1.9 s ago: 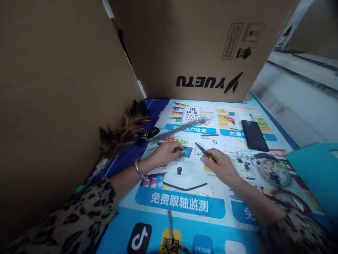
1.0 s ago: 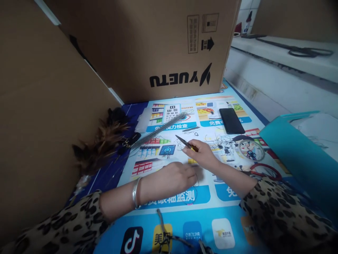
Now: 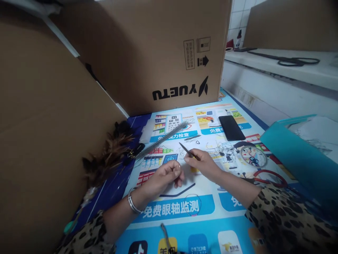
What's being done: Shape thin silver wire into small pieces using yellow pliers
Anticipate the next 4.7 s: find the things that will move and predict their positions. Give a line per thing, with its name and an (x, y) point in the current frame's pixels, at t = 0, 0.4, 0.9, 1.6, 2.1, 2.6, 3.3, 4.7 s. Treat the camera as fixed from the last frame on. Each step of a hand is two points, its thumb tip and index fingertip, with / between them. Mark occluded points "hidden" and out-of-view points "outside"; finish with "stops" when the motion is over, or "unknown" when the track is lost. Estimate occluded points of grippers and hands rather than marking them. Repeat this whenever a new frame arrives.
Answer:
yellow-handled pliers: (190, 155) (186, 159) (185, 164) (186, 159) (187, 161) stops
thin silver wire piece: (182, 167) (181, 166) (179, 166) (170, 158) stops
left hand: (181, 170)/(180, 174) (180, 167)/(179, 170) (179, 165)/(179, 167) (164, 154)/(165, 158) (165, 156)/(166, 159) stops
right hand: (188, 159)/(188, 160) (183, 165)/(185, 167) (182, 169)/(187, 171) (190, 161)/(190, 155) (191, 162)/(189, 157) (192, 162)/(189, 156) (193, 161)/(189, 157) (188, 164)/(190, 163)

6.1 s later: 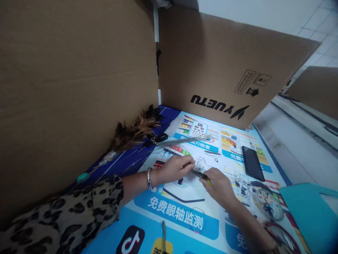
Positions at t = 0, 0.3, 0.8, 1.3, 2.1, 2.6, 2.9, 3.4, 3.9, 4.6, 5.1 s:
yellow-handled pliers: (203, 176) (204, 177) (206, 175) (201, 177) (200, 177) (201, 177) (201, 179) (202, 182) (202, 183) (211, 172) (210, 171)
thin silver wire piece: (193, 167) (195, 169) (193, 166) (191, 169) (190, 170) (192, 168) (193, 169) (194, 172) (193, 173) (186, 160) (189, 172)
left hand: (192, 165)/(193, 168) (193, 169)/(194, 171) (194, 161)/(192, 164) (193, 164)/(192, 168) (193, 165)/(191, 168) (192, 162)/(192, 166) (193, 165)/(194, 168) (193, 169)/(195, 171) (193, 171)/(194, 173) (186, 157)/(185, 160) (188, 172)/(187, 175)
right hand: (203, 180)/(203, 177) (203, 181)/(203, 180) (208, 177)/(208, 173) (207, 180)/(205, 174) (207, 180)/(204, 175) (204, 180)/(204, 180) (202, 182)/(203, 182) (199, 185)/(202, 187) (199, 185)/(201, 187) (208, 173)/(209, 176) (206, 173)/(207, 173)

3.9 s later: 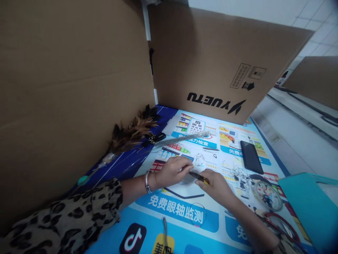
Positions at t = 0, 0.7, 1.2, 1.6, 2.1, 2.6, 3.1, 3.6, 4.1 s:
yellow-handled pliers: (201, 179) (210, 167) (209, 167) (208, 167) (207, 168) (204, 170) stops
thin silver wire piece: (191, 169) (184, 157) (188, 169) (184, 165) (184, 166) (184, 166) (184, 167) stops
left hand: (191, 168)/(192, 169) (184, 155)/(183, 157) (186, 169)/(186, 172) (184, 163)/(182, 164) (183, 162)/(182, 164) (184, 162)/(180, 165) (185, 163)/(182, 166) (185, 166)/(181, 169) (185, 168)/(182, 171)
right hand: (198, 181)/(201, 183) (206, 169)/(207, 172) (205, 169)/(206, 169) (204, 170)/(205, 170) (204, 170)/(205, 170) (202, 173)/(203, 172) stops

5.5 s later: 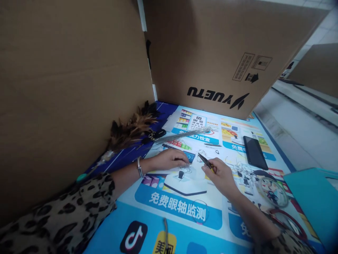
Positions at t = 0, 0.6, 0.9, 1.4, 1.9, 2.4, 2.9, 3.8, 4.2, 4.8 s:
yellow-handled pliers: (208, 164) (205, 166) (204, 167) (202, 168) (201, 169) (201, 170) (200, 170) (201, 171) stops
right hand: (205, 167)/(206, 167) (202, 170)/(203, 166) (202, 172)/(203, 166) (201, 173)/(203, 169) stops

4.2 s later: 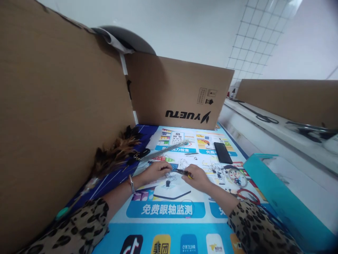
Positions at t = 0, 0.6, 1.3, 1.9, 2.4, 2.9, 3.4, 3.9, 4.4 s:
yellow-handled pliers: (184, 173) (185, 173) (183, 176) (182, 177) (196, 161) (195, 162) (187, 174) (189, 173) (190, 171)
thin silver wire piece: (171, 171) (172, 173) (170, 174) (170, 174) (170, 168) (169, 166) (182, 160) (181, 161) (178, 157)
left hand: (170, 170)/(173, 171) (170, 171)/(173, 172) (171, 171)/(172, 171) (170, 169)/(172, 171) (169, 167)/(170, 168) (168, 165)/(171, 165) (182, 163)/(182, 159) (180, 161)/(180, 160) (178, 156)/(178, 156)
right hand: (184, 177)/(185, 174) (184, 178)/(185, 174) (182, 181)/(184, 177) (182, 181)/(184, 178) (194, 162)/(192, 163) (192, 164)/(192, 164) (189, 177)/(191, 173) (190, 176)/(191, 172) (190, 174)/(187, 167)

